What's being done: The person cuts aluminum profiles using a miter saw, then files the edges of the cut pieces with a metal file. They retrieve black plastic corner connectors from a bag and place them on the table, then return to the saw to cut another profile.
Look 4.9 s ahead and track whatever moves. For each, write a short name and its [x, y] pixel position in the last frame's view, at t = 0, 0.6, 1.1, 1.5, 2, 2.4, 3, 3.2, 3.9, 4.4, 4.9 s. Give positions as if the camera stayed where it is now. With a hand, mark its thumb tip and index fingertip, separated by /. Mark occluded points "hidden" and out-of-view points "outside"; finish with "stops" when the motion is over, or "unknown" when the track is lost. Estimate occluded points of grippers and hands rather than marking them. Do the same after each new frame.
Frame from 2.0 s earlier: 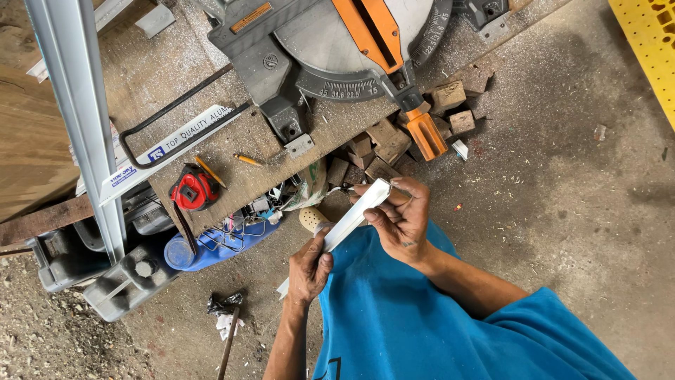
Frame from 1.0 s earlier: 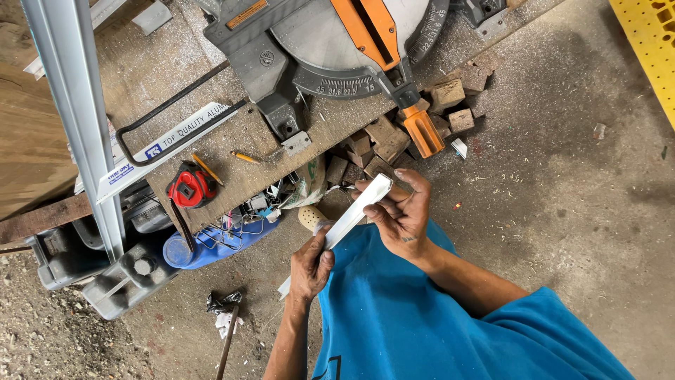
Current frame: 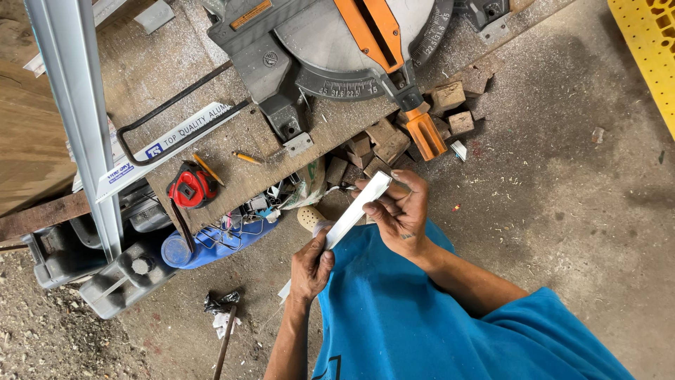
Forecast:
thin aluminum strip: [337, 232] [333, 234] [325, 245] [334, 254] [315, 265] [170, 209] [180, 76] [154, 85] [159, 78] [159, 78] hidden
white mitered aluminum profile with printed label: [161, 148] [161, 148] [161, 148] [161, 148] [161, 148] [161, 148] [161, 148] [161, 148] [123, 208] [261, 274] [479, 327]
left hand: [333, 250]/[328, 227] [334, 246]/[328, 226] [336, 248]/[322, 228] [340, 260]/[327, 242] [318, 272]/[303, 254] [173, 222]/[155, 205] [181, 58]/[188, 55] [143, 94]/[141, 77] [123, 249]/[99, 234] [241, 320]/[255, 307] [461, 339]/[490, 311]
right hand: [369, 207]/[392, 174] [372, 196]/[391, 171] [401, 183]/[411, 163] [414, 182]/[408, 181] [385, 185]/[382, 177] [306, 185]/[298, 167] [310, 220]/[313, 206] [310, 227]/[314, 214] [251, 235]/[254, 221] [322, 305]/[327, 276] [521, 354]/[526, 343]

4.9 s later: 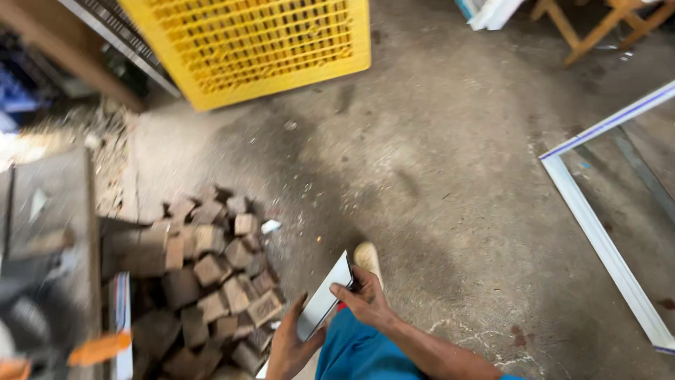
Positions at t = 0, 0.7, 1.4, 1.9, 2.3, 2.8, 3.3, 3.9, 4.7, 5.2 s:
white mitered aluminum profile with printed label: [313, 313] [446, 117] [533, 24] outside outside outside outside outside outside outside
left hand: [324, 333]/[308, 296] [466, 117]/[453, 109] [564, 14]/[533, 22] outside outside outside outside outside outside outside
right hand: [333, 287]/[332, 275] [571, 240]/[564, 247] [652, 9]/[656, 11] outside outside outside outside outside outside outside

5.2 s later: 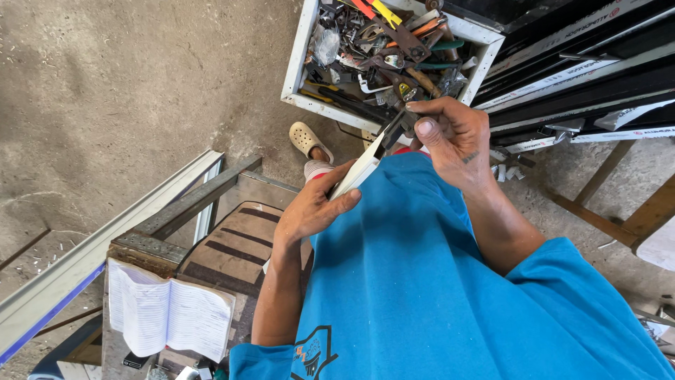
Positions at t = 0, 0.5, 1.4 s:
white mitered aluminum profile with printed label: [330, 201] [325, 208] [308, 203]
left hand: [360, 195]/[355, 163] [363, 203]/[349, 163] [360, 193]/[328, 149]
right hand: [419, 122]/[411, 110] [417, 128]/[409, 118] [418, 139]/[415, 115]

